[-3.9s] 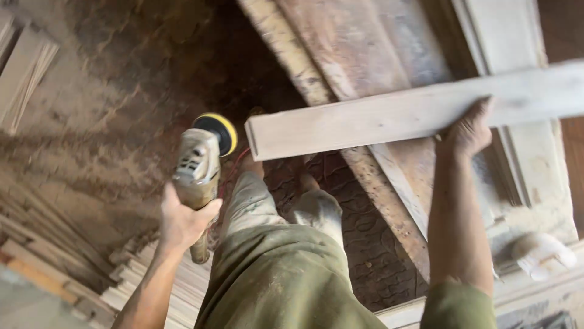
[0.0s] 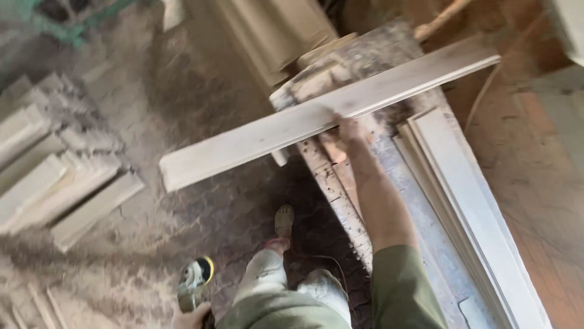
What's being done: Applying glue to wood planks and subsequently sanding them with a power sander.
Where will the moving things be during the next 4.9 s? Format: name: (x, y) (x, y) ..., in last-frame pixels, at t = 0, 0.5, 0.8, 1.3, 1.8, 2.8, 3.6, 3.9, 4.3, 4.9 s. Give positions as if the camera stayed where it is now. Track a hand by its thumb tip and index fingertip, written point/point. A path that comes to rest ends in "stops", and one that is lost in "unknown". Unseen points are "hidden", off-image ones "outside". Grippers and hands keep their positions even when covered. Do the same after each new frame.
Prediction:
power sander with yellow disc: (193, 288) (214, 271) (216, 277) (272, 306) (293, 285) (397, 260) (414, 277) outside outside outside
pale wood plank: (479, 224) (479, 224) (479, 198) (405, 244) (383, 226) (415, 279) stops
left hand: (207, 309)/(196, 308) (222, 288)/(215, 286) (226, 297)/(215, 287) outside/(267, 316) (293, 310)/(283, 288) (381, 297)/(369, 275) (397, 290)/(383, 287) outside outside outside
right hand: (330, 123)/(330, 118) (417, 214)/(440, 204) (473, 253)/(500, 245) (425, 282)/(449, 254) (416, 261)/(441, 243) (389, 267)/(385, 259) (415, 292)/(409, 280) outside outside outside

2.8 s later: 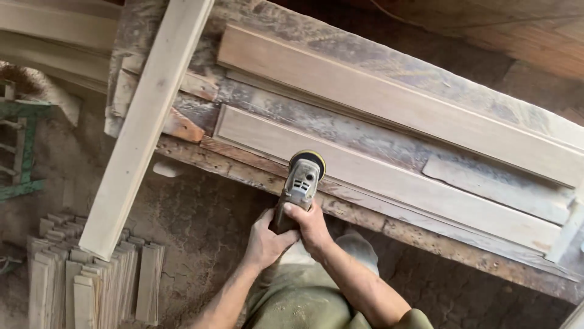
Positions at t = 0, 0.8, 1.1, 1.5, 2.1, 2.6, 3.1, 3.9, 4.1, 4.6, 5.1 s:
power sander with yellow disc: (297, 190) (339, 189) (464, 234) (564, 264) (533, 266) (541, 261) (302, 169) (458, 227) (554, 265) (400, 214) (237, 174)
left hand: (300, 234)/(286, 221) (325, 213)/(324, 216) (457, 258)/(430, 249) (552, 280)/(529, 274) (522, 286)/(505, 281) (536, 280)/(507, 271) (297, 196)/(291, 195) (456, 250)/(435, 246) (554, 289)/(517, 272) (391, 237)/(370, 230) (234, 200)/(241, 202)
right hand: (278, 207)/(285, 197) (335, 206)/(334, 196) (463, 251)/(455, 239) (562, 273)/(546, 257) (536, 280)/(523, 265) (531, 268)/(521, 254) (291, 187)/(293, 175) (451, 235)/(445, 230) (536, 271)/(523, 263) (385, 224)/(378, 223) (227, 192)/(236, 183)

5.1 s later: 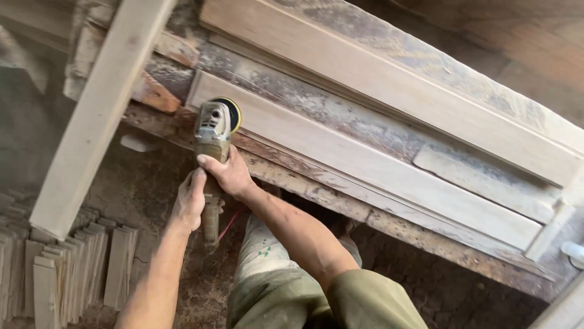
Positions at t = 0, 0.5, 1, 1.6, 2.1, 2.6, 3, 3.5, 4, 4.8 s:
power sander with yellow disc: (213, 142) (461, 238) (439, 229) (203, 139) (221, 132) (324, 169) (508, 265) (346, 284) outside outside
pale wood plank: (360, 164) (360, 164) (360, 164) (360, 164) (360, 164) (360, 164) (360, 164) (362, 163) (378, 193) (425, 202)
left hand: (207, 170)/(216, 174) (456, 264)/(429, 252) (434, 256)/(407, 250) (201, 166)/(213, 173) (212, 164)/(216, 169) (309, 197)/(305, 200) (506, 303)/(478, 280) (375, 328)/(361, 286) outside outside
right hand: (199, 160)/(211, 153) (438, 255)/(436, 241) (427, 238)/(417, 228) (191, 161)/(201, 151) (202, 152)/(207, 142) (320, 187)/(319, 178) (491, 267)/(484, 258) (405, 194)/(414, 164) (423, 224)/(450, 231) (430, 203)/(427, 212)

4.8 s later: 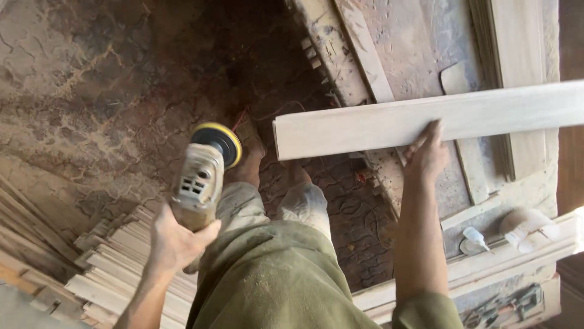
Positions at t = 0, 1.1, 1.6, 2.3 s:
power sander with yellow disc: (199, 186) (231, 166) (233, 161) (229, 159)
pale wood plank: (438, 117) (416, 121) stops
left hand: (214, 224)/(189, 200) (250, 202)/(223, 183) (249, 199)/(225, 179) (253, 195)/(234, 169)
right hand: (438, 123)/(424, 134) (321, 135)/(312, 132) stops

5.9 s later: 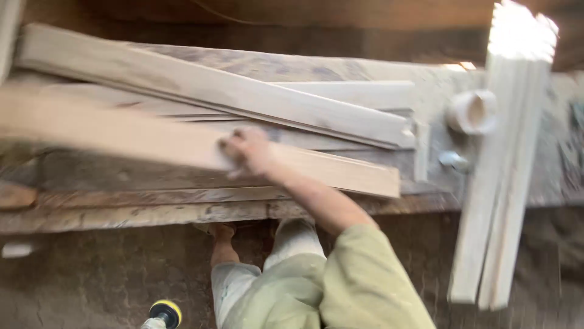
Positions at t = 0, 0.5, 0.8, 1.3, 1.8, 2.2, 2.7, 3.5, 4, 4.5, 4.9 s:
power sander with yellow disc: hidden hidden hidden (161, 274) (84, 219) (67, 202) (20, 204) (348, 195) (353, 193) (407, 189) (366, 194)
reddish-tan wood plank: (196, 144) (241, 167) (228, 170) (260, 174) stops
right hand: (228, 176)/(224, 139) (256, 182)/(248, 159) (250, 184)/(243, 169) (260, 222)/(249, 207) (79, 244)/(96, 233) (51, 225)/(64, 219) (3, 231)/(24, 220) (349, 212)/(342, 202) (355, 210)/(351, 202) (405, 204)/(398, 195) (374, 211)/(367, 199)

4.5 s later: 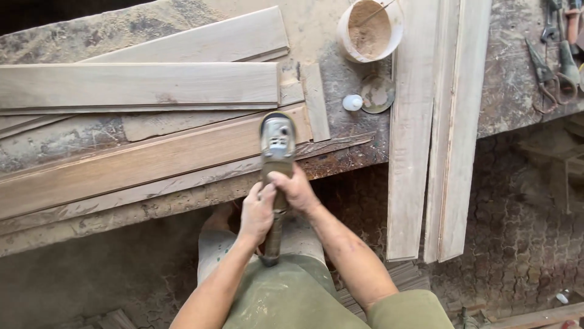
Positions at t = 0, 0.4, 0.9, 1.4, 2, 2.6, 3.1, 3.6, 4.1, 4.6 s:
power sander with yellow disc: (277, 154) (229, 170) (254, 162) outside (13, 230) (277, 165) (34, 223) outside (176, 189) (219, 186)
left hand: (272, 192)/(273, 187) (235, 217)/(246, 204) (252, 191)/(250, 197) outside (9, 265)/(37, 255) (260, 189)/(262, 178) (23, 262)/(54, 252) outside (168, 226)/(172, 218) (200, 218)/(209, 212)
right hand: (265, 177)/(268, 164) (224, 195)/(231, 177) (251, 178)/(247, 171) outside outside/(16, 242) (285, 163)/(271, 168) (37, 247)/(43, 234) outside (164, 214)/(168, 204) (226, 196)/(218, 189)

